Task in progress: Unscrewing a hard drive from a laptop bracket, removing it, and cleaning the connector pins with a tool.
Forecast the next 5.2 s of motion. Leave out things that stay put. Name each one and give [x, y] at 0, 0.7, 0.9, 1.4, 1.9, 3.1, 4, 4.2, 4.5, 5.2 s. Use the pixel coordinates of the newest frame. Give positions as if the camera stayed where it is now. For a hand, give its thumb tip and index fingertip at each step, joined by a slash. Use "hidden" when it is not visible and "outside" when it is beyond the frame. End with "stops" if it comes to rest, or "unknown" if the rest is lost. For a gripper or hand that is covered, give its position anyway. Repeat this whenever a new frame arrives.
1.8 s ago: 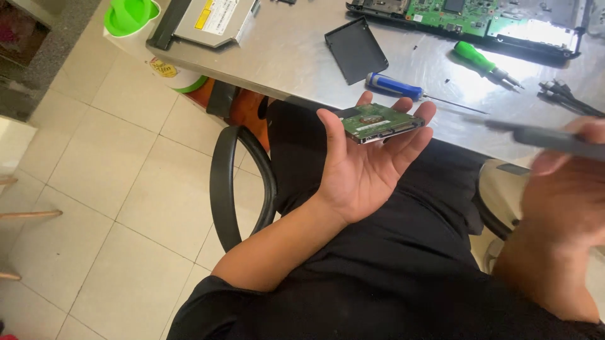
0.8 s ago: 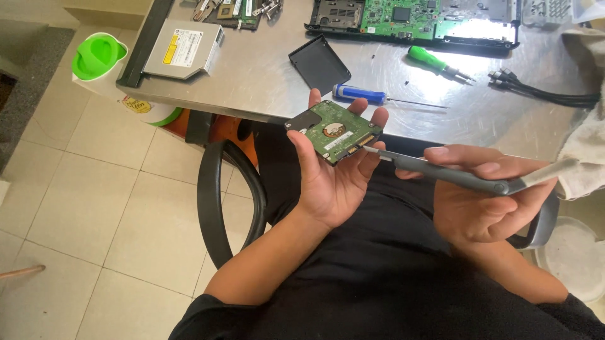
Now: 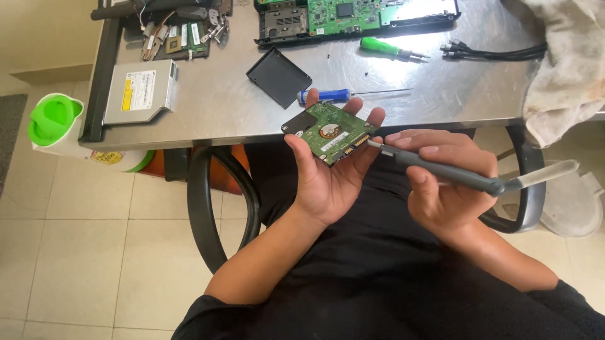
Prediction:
hard drive with green circuit board: [328, 132] [335, 138] [333, 136] [321, 143] [310, 151] [324, 149] [333, 141] stops
gray pen-shaped cleaning tool: [449, 173] [455, 187] [453, 185] [433, 184] [418, 172] [442, 169] [456, 156] [458, 154] [453, 155] [443, 159]
left hand: [288, 137]/[313, 94] [299, 152]/[319, 86] [296, 151]/[319, 85] [292, 161]/[296, 97] [278, 166]/[283, 114] [302, 173]/[291, 110] [291, 146]/[323, 116] [292, 148]/[323, 113] [292, 149]/[318, 113] [290, 147]/[316, 113]
right hand: [416, 170]/[433, 153] [424, 180]/[444, 165] [422, 179]/[437, 163] [402, 181]/[411, 164] [391, 177]/[398, 158] [415, 172]/[423, 156] [429, 159]/[439, 141] [432, 154]/[442, 138] [425, 156]/[437, 141] [416, 165]/[425, 147]

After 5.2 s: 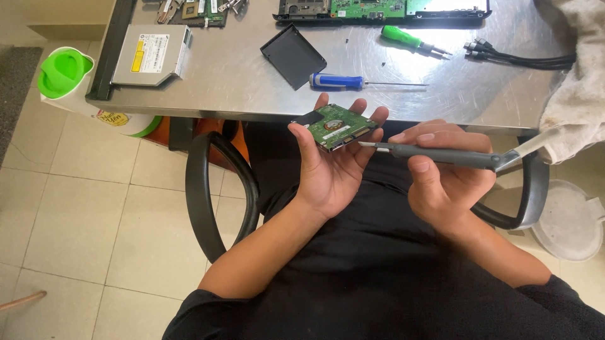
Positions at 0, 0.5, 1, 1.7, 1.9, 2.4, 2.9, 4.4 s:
hard drive with green circuit board: [334, 127] [337, 128] [334, 127] [335, 129] [339, 129] [336, 123] [333, 122] [358, 144]
gray pen-shaped cleaning tool: [446, 156] [439, 160] [463, 149] [457, 160] [462, 153] [483, 148] [469, 159] [419, 157]
left hand: [293, 127]/[325, 96] [300, 130]/[324, 92] [297, 132]/[320, 88] [306, 149]/[309, 80] [308, 147]/[314, 81] [290, 122]/[333, 96] [292, 118]/[327, 95] [387, 168]/[338, 110]
right hand: [417, 159]/[429, 142] [409, 162]/[423, 146] [434, 140]/[448, 133] [429, 152]/[443, 144] [431, 147]/[444, 138] [472, 147]/[475, 137] [457, 159]/[461, 144] [382, 157]/[394, 128]

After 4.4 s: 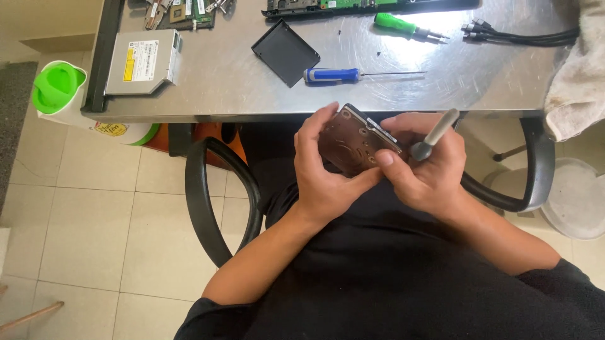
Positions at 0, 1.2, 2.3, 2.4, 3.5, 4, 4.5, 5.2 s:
hard drive with green circuit board: [357, 142] [376, 145] [314, 122] [313, 122] [340, 110] [340, 110] [346, 108] [327, 102]
gray pen-shaped cleaning tool: [421, 151] [408, 115] [475, 92] [479, 100] [477, 132] [485, 131] [477, 132] [451, 115]
left hand: [388, 164]/[334, 108] [387, 194]/[362, 115] [283, 131]/[320, 97] [285, 134]/[317, 101] [317, 133]/[350, 111] [336, 136]/[349, 111] [341, 136]/[343, 119] [315, 124]/[326, 74]
right hand: [382, 153]/[393, 122] [372, 192]/[377, 107] [475, 102]/[453, 60] [481, 114]/[463, 66] [442, 139]/[448, 117] [452, 134]/[455, 114] [442, 128]/[451, 112] [419, 115]/[421, 100]

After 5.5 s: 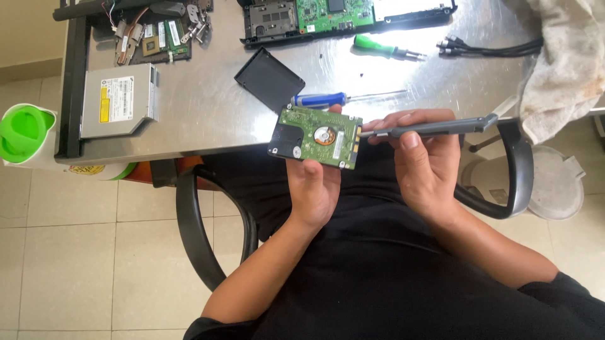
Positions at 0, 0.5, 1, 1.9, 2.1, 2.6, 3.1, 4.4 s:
hard drive with green circuit board: [316, 136] [336, 109] [334, 76] [317, 79] [311, 105] [308, 145] [284, 169] [309, 160]
gray pen-shaped cleaning tool: [435, 127] [449, 93] [441, 46] [413, 82] [419, 130] [456, 186] [427, 184] [450, 193]
left hand: [309, 163]/[304, 106] [318, 124]/[339, 88] [312, 84]/[311, 56] [291, 96]/[296, 51] [284, 131]/[282, 71] [282, 187]/[269, 98] [265, 214]/[240, 129] [288, 205]/[269, 115]
right hand: [410, 136]/[405, 123] [426, 98]/[424, 91] [412, 47]/[416, 47] [383, 80]/[392, 68] [391, 129]/[395, 109] [427, 191]/[423, 161] [395, 190]/[392, 163] [417, 198]/[411, 171]

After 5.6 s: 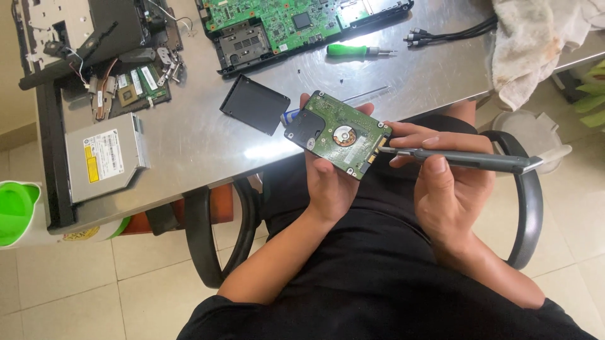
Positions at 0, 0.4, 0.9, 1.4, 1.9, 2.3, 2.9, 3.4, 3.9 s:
hard drive with green circuit board: [338, 135] [335, 124] [327, 129] [334, 135] [340, 134] [328, 134] [326, 140] [314, 152] [324, 140]
gray pen-shaped cleaning tool: [468, 160] [456, 159] [451, 151] [464, 161] [478, 161] [462, 158] [455, 157] [439, 162] [459, 145]
left hand: [318, 165]/[306, 96] [312, 155]/[308, 86] [305, 160]/[296, 91] [311, 167]/[303, 94] [319, 165]/[310, 92] [307, 166]/[297, 93] [308, 176]/[293, 103] [290, 181]/[288, 120] [286, 158]/[330, 119]
right hand: [437, 155]/[432, 143] [427, 154]/[426, 139] [420, 146]/[422, 132] [428, 157]/[428, 142] [438, 153]/[439, 140] [426, 153]/[425, 139] [418, 154]/[416, 141] [411, 166]/[404, 147] [430, 148]/[423, 134]

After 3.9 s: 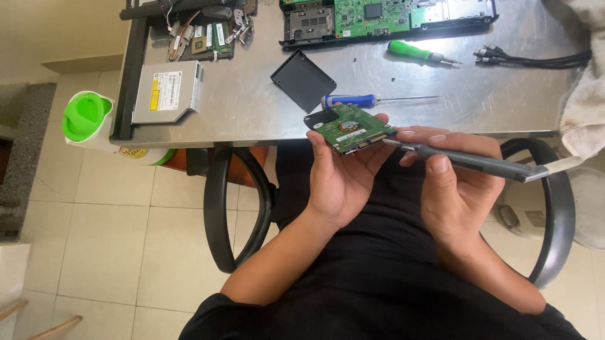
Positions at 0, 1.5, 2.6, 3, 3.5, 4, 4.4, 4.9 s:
hard drive with green circuit board: [349, 127] [325, 145] [319, 157] [325, 166] [316, 151] [321, 155] [321, 159] [325, 164]
gray pen-shaped cleaning tool: [470, 161] [448, 193] [423, 216] [450, 226] [473, 209] [434, 211] [433, 214] [448, 213]
left hand: [309, 133]/[362, 110] [287, 161]/[310, 119] [277, 168]/[318, 132] [291, 190]/[309, 129] [279, 161]/[316, 136] [280, 163]/[321, 133] [286, 176]/[306, 129] [294, 186]/[301, 130]
right hand: [438, 156]/[439, 143] [410, 179]/[426, 168] [390, 206]/[406, 190] [408, 204]/[433, 203] [441, 189]/[451, 187] [391, 203]/[420, 187] [393, 196]/[424, 197] [413, 193]/[424, 200]

